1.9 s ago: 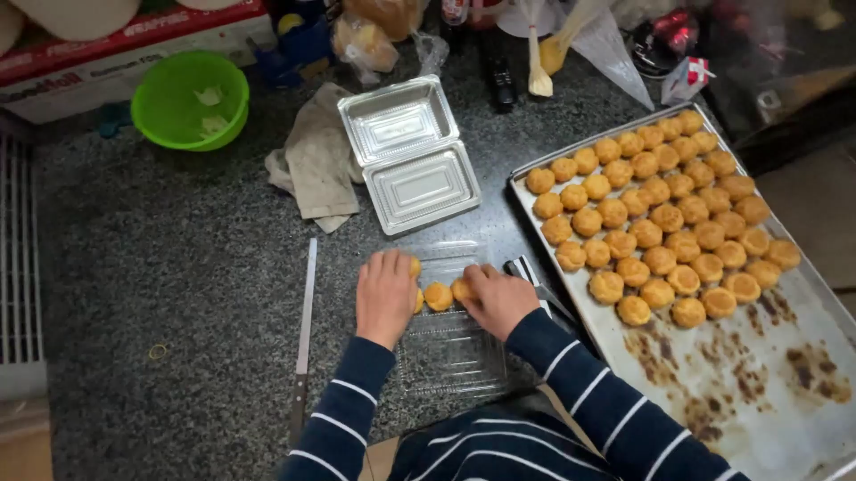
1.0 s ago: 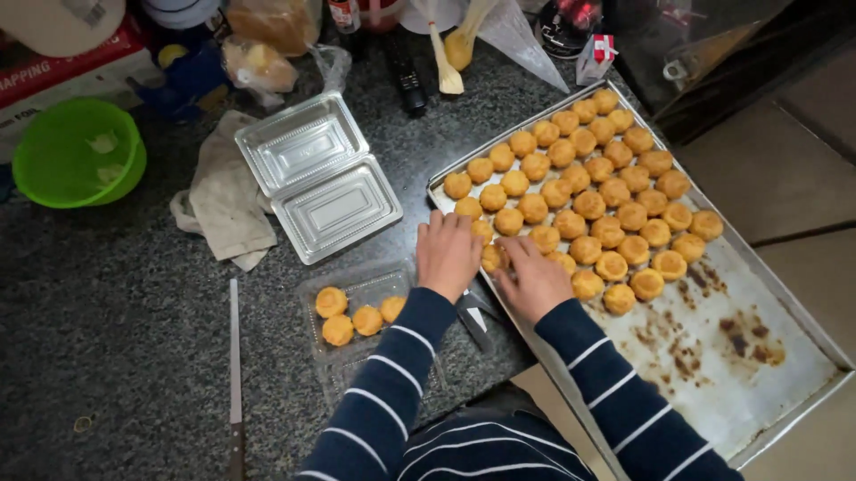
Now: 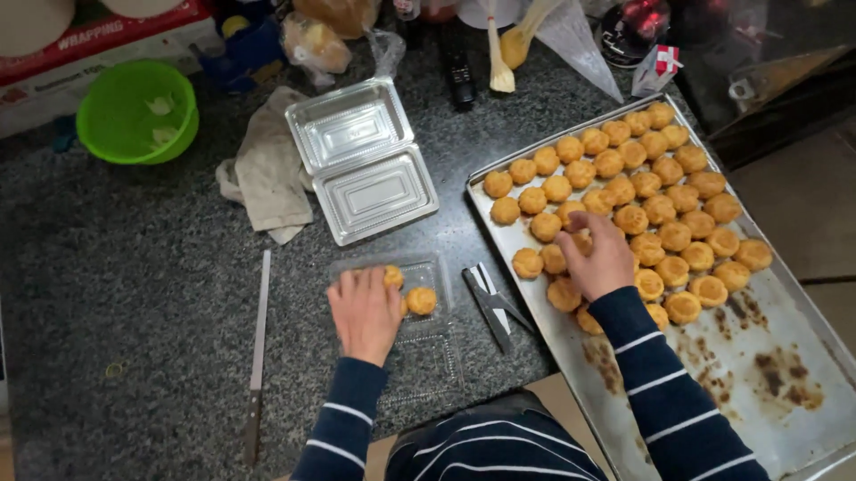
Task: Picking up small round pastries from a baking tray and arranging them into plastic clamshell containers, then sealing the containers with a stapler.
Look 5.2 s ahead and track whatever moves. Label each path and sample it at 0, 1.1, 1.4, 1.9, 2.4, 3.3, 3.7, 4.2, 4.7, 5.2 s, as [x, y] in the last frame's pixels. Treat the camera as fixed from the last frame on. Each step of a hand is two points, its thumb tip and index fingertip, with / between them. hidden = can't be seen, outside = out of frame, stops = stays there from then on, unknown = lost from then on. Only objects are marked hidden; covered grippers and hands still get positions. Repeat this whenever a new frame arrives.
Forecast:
clear plastic clamshell container: [395, 325] [395, 325] [395, 325] [395, 325] [395, 325] [395, 325] [395, 325] [399, 325] [357, 376] [372, 375]
black stapler: [492, 305] [492, 305] [492, 305] [492, 305] [492, 305] hidden hidden [484, 291] [490, 331] [496, 392]
round golden pastry: [582, 242] [568, 245] [587, 261] [579, 257] [475, 266] [435, 263] [426, 267] [429, 267] hidden hidden
round golden pastry: [504, 210] [504, 210] [504, 210] [520, 202] [450, 267] [417, 267] [409, 269] [411, 268] hidden hidden
left hand: [392, 287]/[384, 274] [486, 205]/[491, 177] [493, 210]/[498, 180] [520, 217]/[531, 196] [453, 279]/[445, 248] [404, 283]/[404, 229] [388, 280]/[398, 261] [429, 399]/[432, 395] [291, 430]/[292, 427] [371, 373]/[357, 343]
right hand: [559, 233]/[571, 218] [570, 239]/[569, 217] [603, 253]/[599, 234] [583, 267]/[589, 235] [471, 287]/[472, 247] [433, 283]/[436, 255] [430, 289]/[429, 271] [488, 325]/[506, 285] [492, 323]/[479, 326] [519, 378]/[476, 398]

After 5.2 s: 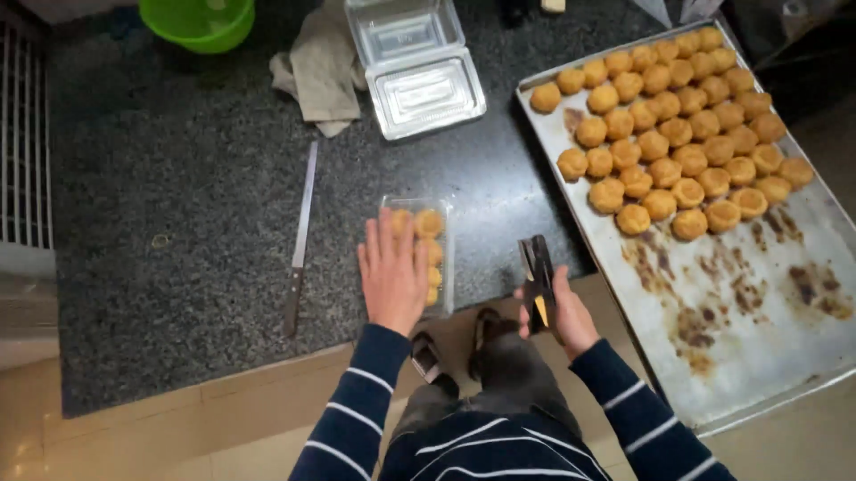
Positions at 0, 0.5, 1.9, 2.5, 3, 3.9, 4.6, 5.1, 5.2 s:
clear plastic clamshell container: [419, 257] [445, 266] [443, 262] [438, 242] [436, 239] [435, 236] [424, 273] [409, 275] [410, 279]
black stapler: [538, 281] [503, 314] [484, 310] [517, 321] [499, 317] [488, 308] [556, 289] [555, 308] [547, 308]
left hand: [422, 247]/[409, 219] [456, 281]/[455, 242] [450, 275]/[446, 235] [448, 304]/[448, 306] [464, 299]/[461, 303] [464, 302]/[467, 307] [362, 305]/[359, 308] [464, 233]/[462, 235] [471, 248]/[468, 252]
right hand: [563, 265]/[515, 293] [516, 301]/[519, 336] [495, 300]/[503, 329] [530, 310]/[533, 343] [512, 308]/[519, 342] [500, 299]/[515, 336] [526, 311]/[540, 323] [529, 333]/[521, 299] [535, 324]/[540, 340]

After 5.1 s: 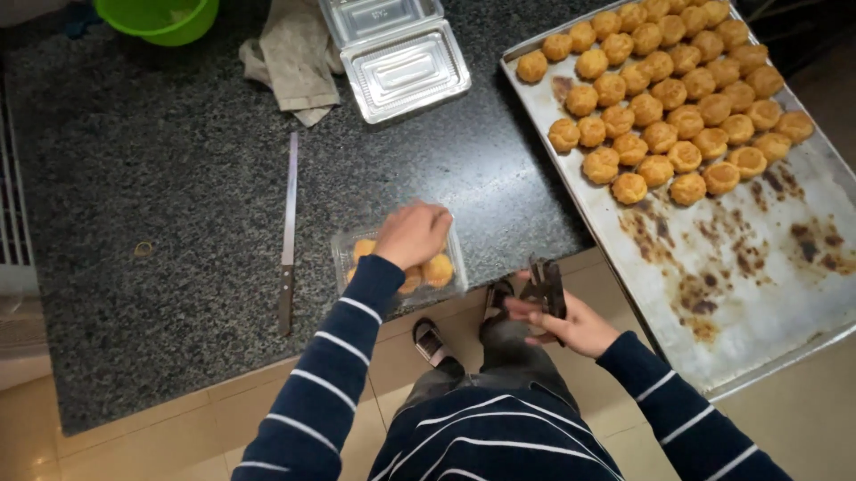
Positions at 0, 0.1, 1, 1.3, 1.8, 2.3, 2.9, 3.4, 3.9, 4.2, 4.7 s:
clear plastic clamshell container: [399, 265] [400, 269] [395, 277] [396, 276] [394, 275] [397, 278] [397, 274] outside outside hidden hidden
black stapler: [548, 287] [541, 288] [483, 288] [481, 289] [478, 290] [489, 219] stops
left hand: [451, 217]/[449, 219] [459, 232]/[457, 237] [470, 253]/[454, 266] [469, 257]/[455, 269] [470, 264]/[459, 271] [365, 293]/[346, 293] [397, 301]/[388, 311] outside outside unknown
right hand: [524, 315]/[514, 281] [530, 305]/[536, 321] [495, 283]/[506, 308] [493, 285]/[511, 310] [486, 289]/[506, 310] [486, 231]/[515, 211] [431, 267]/[444, 252] unknown

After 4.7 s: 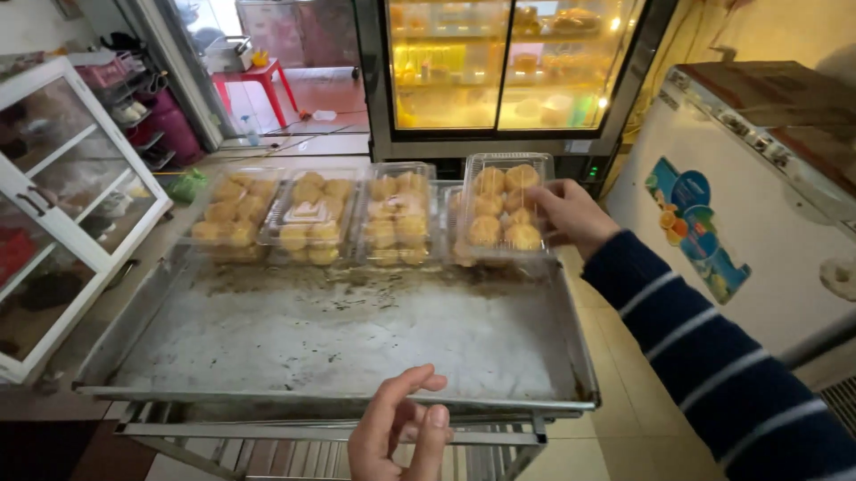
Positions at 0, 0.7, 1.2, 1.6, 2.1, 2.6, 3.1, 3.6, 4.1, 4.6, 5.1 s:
clear plastic clamshell container: [506, 207] [478, 207] [482, 217] hidden hidden hidden hidden hidden hidden hidden hidden
left hand: [439, 402]/[435, 371] [414, 387]/[419, 364] [493, 404]/[499, 385] outside unknown
right hand: [527, 189]/[535, 197] [502, 184]/[512, 199] [578, 193]/[583, 197] outside/[839, 441] unknown

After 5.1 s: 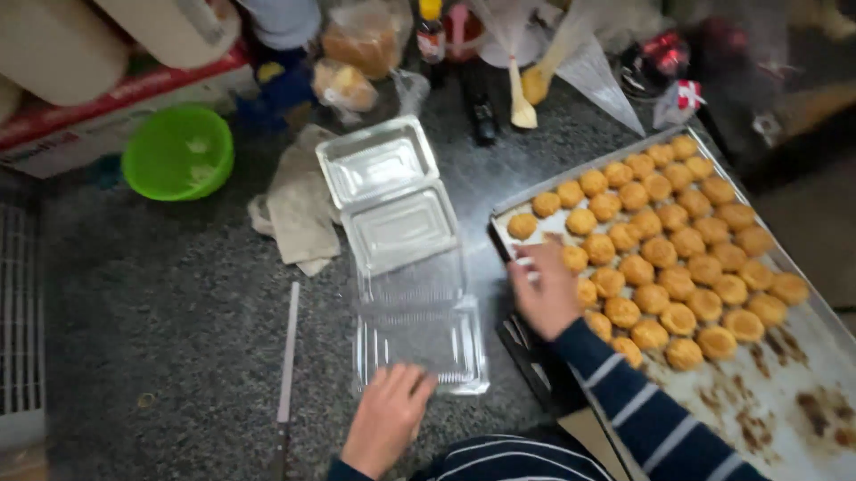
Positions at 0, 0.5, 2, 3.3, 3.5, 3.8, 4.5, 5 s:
clear plastic clamshell container: [417, 318] [426, 352] stops
round golden pastry: hidden [554, 296] [392, 335] stops
round golden pastry: hidden [583, 291] [424, 331] hidden hidden [420, 331] stops
round golden pastry: hidden hidden [589, 332] [449, 313] [455, 323] stops
round golden pastry: hidden hidden [617, 357] [607, 349] [545, 310] [422, 299] [388, 305] [394, 304]
left hand: [425, 394]/[432, 378] [537, 333]/[533, 315] [390, 330]/[392, 316] [457, 319]/[448, 292] [457, 328]/[449, 304] [362, 312]/[352, 296] [404, 293]/[398, 277] [540, 231]/[520, 213]
right hand: [517, 267]/[513, 250] [580, 303]/[579, 277] [417, 345]/[418, 310] [590, 355]/[616, 334] [530, 316]/[551, 294] [412, 304]/[432, 287] [463, 281]/[473, 265] [565, 226]/[576, 214]

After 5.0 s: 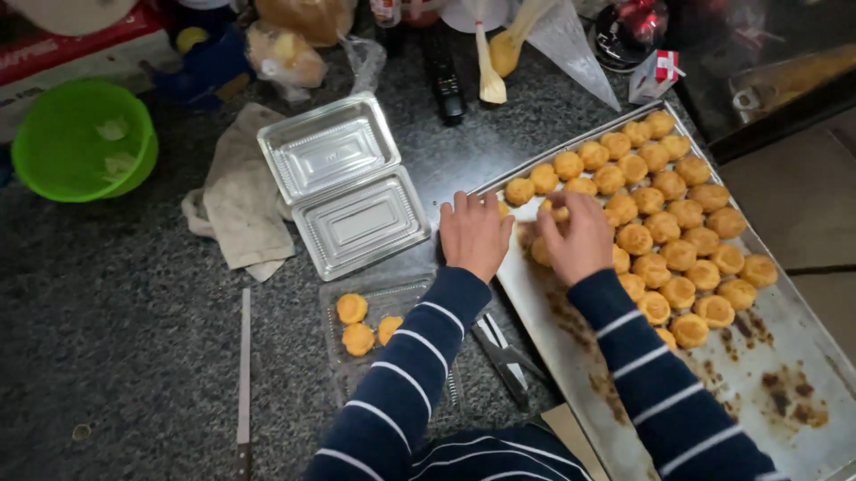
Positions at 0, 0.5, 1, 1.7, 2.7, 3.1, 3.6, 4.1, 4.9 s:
round golden pastry: [498, 210] [379, 284] [384, 304] [379, 302] [379, 302] [379, 302] [379, 302] hidden hidden
round golden pastry: [555, 210] [522, 190] [619, 260] [656, 256] [718, 326] [662, 303] [474, 299] [435, 281] [421, 296]
round golden pastry: hidden hidden hidden [629, 327] [625, 328] [597, 323] [446, 299] [415, 285] [402, 295]
left hand: [511, 220]/[489, 201] [392, 293]/[371, 264] [392, 310]/[378, 300] [492, 267]/[494, 250] [630, 338]/[639, 334] [590, 343]/[605, 305] [453, 318]/[443, 276] [416, 305]/[412, 252] [396, 313]/[397, 288]
right hand: [537, 213]/[548, 200] [517, 199]/[528, 173] [603, 250]/[609, 230] [631, 272]/[651, 234] [700, 336]/[714, 305] [644, 312]/[656, 279] [471, 314]/[469, 272] [440, 298]/[437, 259] [428, 307]/[418, 279]

